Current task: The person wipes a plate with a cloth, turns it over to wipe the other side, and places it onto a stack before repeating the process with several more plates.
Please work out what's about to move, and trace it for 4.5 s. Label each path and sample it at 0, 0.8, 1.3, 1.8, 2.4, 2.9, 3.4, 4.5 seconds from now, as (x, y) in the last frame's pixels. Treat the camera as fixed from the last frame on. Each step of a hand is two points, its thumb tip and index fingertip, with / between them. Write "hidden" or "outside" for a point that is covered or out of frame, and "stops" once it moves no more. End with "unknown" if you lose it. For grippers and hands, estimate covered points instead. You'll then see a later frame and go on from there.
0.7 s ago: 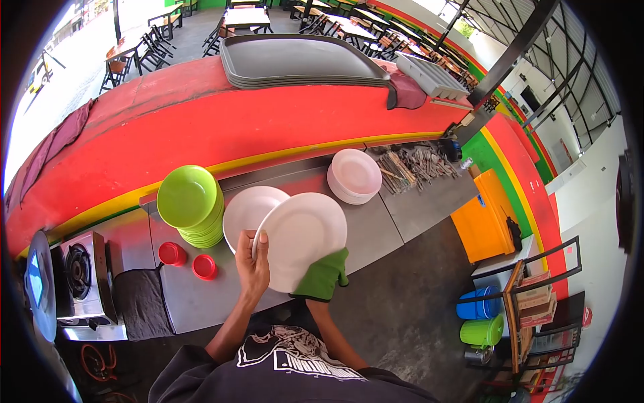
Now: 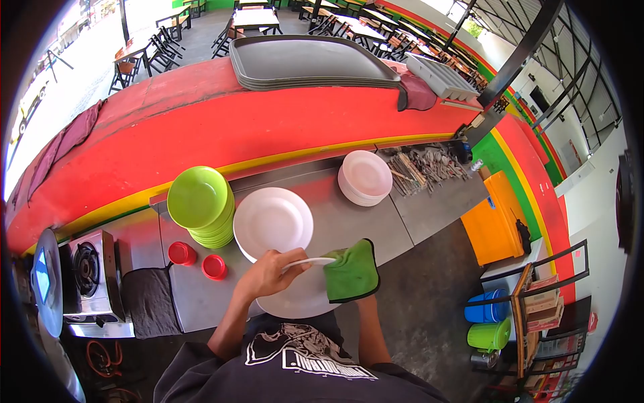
large white plate: (315, 262) (314, 262) (317, 258) (319, 265) (320, 264) (307, 261) (304, 248) (288, 262)
green cloth with black trim: (352, 271) (351, 274) (316, 275) (328, 267) (329, 260) (341, 259) (340, 274) (330, 280)
left hand: (306, 269)/(304, 265) (282, 241)/(287, 243) (287, 238)/(293, 240) (297, 246)/(301, 247) (294, 248)/(297, 256) (287, 250)/(288, 248) (259, 236)/(267, 248) (250, 258)/(249, 250)
right hand: (336, 270)/(342, 255) (331, 276)/(337, 265) (282, 312)/(281, 294) (295, 275)/(299, 259) (301, 273)/(305, 255) (330, 254)/(338, 239) (334, 266)/(338, 255) (322, 272)/(328, 258)

